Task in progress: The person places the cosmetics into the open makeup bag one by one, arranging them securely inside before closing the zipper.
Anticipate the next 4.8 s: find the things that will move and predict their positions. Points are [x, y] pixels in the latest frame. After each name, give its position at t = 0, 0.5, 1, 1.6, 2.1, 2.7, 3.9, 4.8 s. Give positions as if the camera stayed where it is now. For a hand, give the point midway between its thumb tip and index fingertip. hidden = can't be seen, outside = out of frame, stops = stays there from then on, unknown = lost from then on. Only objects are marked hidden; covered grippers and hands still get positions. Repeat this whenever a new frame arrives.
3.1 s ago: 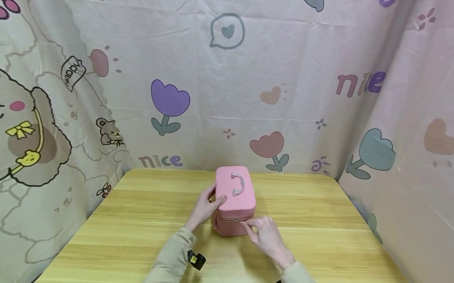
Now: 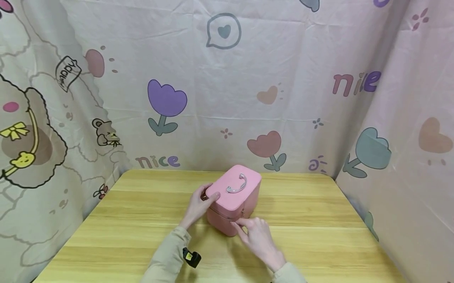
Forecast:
right hand: [228, 228] [228, 229] [233, 229] [242, 220] [242, 223] [245, 210] [241, 196] [242, 194]

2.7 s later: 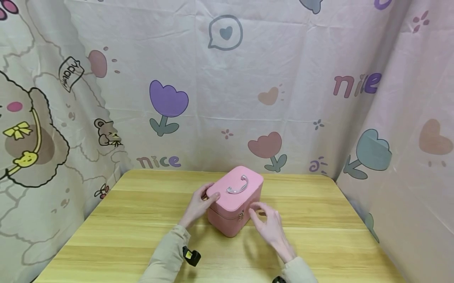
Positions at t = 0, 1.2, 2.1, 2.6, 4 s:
left hand: [212, 190] [212, 192] [210, 197] [210, 193] [208, 179]
right hand: [246, 211] [242, 196] [243, 195] [244, 195] [250, 191]

